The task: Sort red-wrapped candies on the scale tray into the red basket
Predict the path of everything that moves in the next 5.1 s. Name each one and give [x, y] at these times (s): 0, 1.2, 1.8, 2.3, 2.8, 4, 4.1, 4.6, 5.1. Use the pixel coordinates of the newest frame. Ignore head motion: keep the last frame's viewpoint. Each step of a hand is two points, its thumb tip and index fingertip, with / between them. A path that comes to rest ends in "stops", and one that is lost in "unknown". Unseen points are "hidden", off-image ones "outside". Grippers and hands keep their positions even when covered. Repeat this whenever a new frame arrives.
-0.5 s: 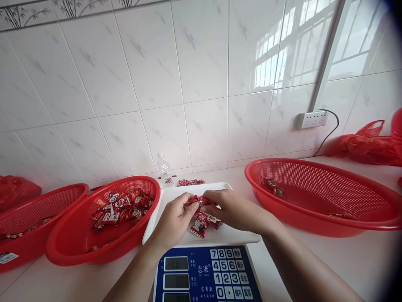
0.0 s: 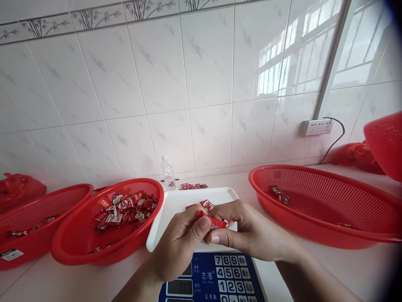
small red-wrapped candy: [214, 221] [214, 228] [218, 239] [220, 238] [215, 235] [210, 231] [209, 231] [208, 229] [210, 226]
left hand: [210, 215]/[204, 239] [210, 225]/[203, 244] [243, 271]/[208, 256] [209, 222]/[202, 248] [205, 217]/[210, 245] [222, 230]/[222, 247] [221, 230]/[222, 248] [223, 230]/[218, 244] [221, 242]/[214, 211]
right hand: [207, 240]/[222, 244] [203, 249]/[212, 250] [209, 255]/[225, 260] [216, 270]/[220, 256] [217, 226]/[221, 254] [215, 223]/[223, 255] [216, 222]/[223, 254] [215, 220]/[222, 252] [214, 217]/[223, 247]

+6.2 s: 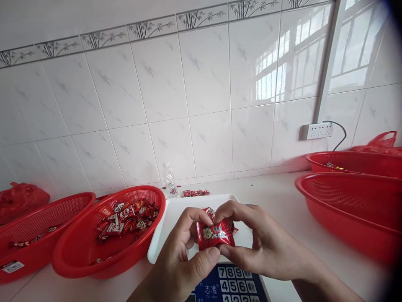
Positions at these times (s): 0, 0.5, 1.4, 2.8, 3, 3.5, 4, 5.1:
small red-wrapped candy: [215, 235] [199, 214] [185, 203] [176, 211] [178, 211] [181, 211] [183, 211] [190, 215]
bunch of red-wrapped candies: [207, 216] [207, 216] [207, 216] hidden [206, 225] [248, 196] hidden hidden
small red-wrapped candy: [194, 222] [194, 222] [194, 222] [194, 222] [194, 222] [194, 222] [194, 222] [261, 189]
left hand: [216, 250]/[210, 229] [201, 217]/[201, 213] [188, 207]/[183, 203] [179, 217]/[176, 209] [181, 218]/[178, 210] [183, 219]/[181, 212] [185, 220]/[183, 212] [191, 222]/[192, 217]
right hand: [219, 248]/[217, 233] [222, 200]/[217, 193] [219, 213]/[217, 219] unknown

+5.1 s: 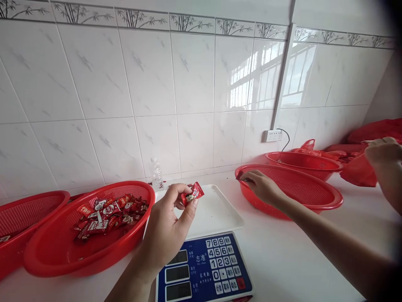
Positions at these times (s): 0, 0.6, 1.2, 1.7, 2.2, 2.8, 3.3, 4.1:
small red-wrapped candy: [192, 194] [202, 211] [210, 215] [213, 212] [213, 213] [213, 213] [214, 210] [216, 206]
larger red candy packet with pale ends: hidden hidden hidden hidden hidden hidden [123, 212] [197, 214]
left hand: [194, 199]/[194, 195] [204, 215]/[208, 212] [144, 205]/[142, 205] [126, 225]/[120, 209] [120, 216]/[118, 213] [130, 233]/[131, 225] [125, 226]/[126, 216] [189, 197]/[184, 186]
right hand: [247, 181]/[239, 182] [204, 212]/[202, 216] [214, 216]/[208, 215] [216, 215]/[209, 214] [216, 216]/[210, 215] [216, 215]/[209, 215] [217, 213]/[210, 213] [219, 208]/[213, 209]

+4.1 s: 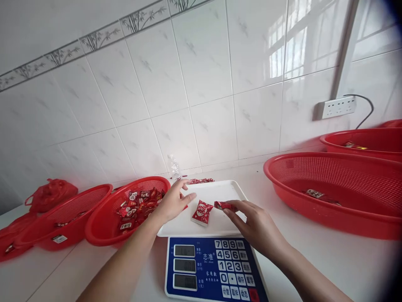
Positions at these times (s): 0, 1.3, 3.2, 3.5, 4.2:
small red-wrapped candy: [224, 206] [232, 223] [219, 217] stops
larger red candy packet with pale ends: [202, 212] [213, 215] [204, 213] stops
left hand: [195, 194]/[192, 183] [216, 219]/[217, 194] unknown
right hand: [226, 208]/[222, 208] [219, 218]/[217, 220] [228, 214]/[222, 211] [224, 218]/[219, 219] [222, 220]/[218, 217]

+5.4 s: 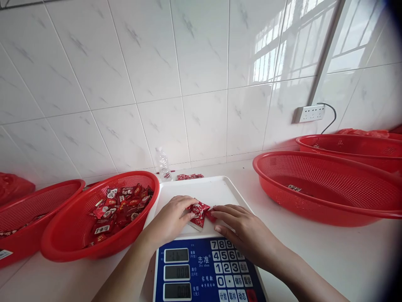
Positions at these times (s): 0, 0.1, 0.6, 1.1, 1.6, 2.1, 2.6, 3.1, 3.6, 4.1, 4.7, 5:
larger red candy packet with pale ends: [199, 214] [199, 214] [198, 210] [204, 212] [210, 213] [217, 217] [215, 216] [218, 219] stops
left hand: [193, 213]/[200, 203] [192, 213]/[201, 204] [201, 219]/[197, 202] [200, 220]/[206, 217] [200, 220]/[212, 206] [220, 226]/[214, 211] [219, 223]/[214, 217] [217, 222]/[216, 220] [217, 223]/[217, 222] [217, 221]/[217, 222] [214, 217]/[215, 220] [215, 220]/[218, 223]
right hand: [216, 224]/[209, 216] [216, 223]/[209, 218] [218, 220]/[213, 217] [216, 227]/[208, 218] [217, 221]/[214, 206] [226, 218]/[226, 230] [226, 220]/[224, 217] [224, 226]/[222, 218] [225, 225]/[223, 219] [227, 224]/[226, 221] [232, 220]/[235, 224] [226, 225]/[225, 222]

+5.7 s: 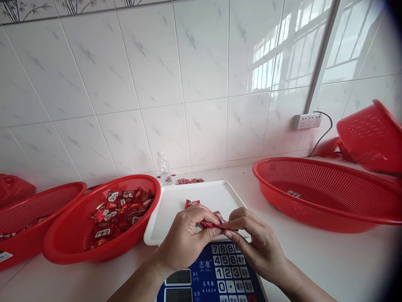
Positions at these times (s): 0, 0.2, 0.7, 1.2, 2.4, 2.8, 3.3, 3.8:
larger red candy packet with pale ends: [217, 226] [218, 226] [219, 219] [213, 211] [221, 219] [223, 221] [223, 222] [220, 228]
left hand: [223, 228]/[224, 230] [223, 228]/[224, 232] [202, 203]/[202, 210] [211, 211]/[213, 205] [223, 224]/[218, 210] [227, 228]/[225, 223] [222, 222]/[224, 225] [229, 232]/[228, 228]
right hand: [228, 230]/[224, 232] [228, 230]/[225, 232] [236, 220]/[232, 222] [227, 226]/[224, 211] [223, 227]/[217, 233] [226, 222]/[224, 227] [228, 224]/[227, 226] [228, 227]/[227, 234]

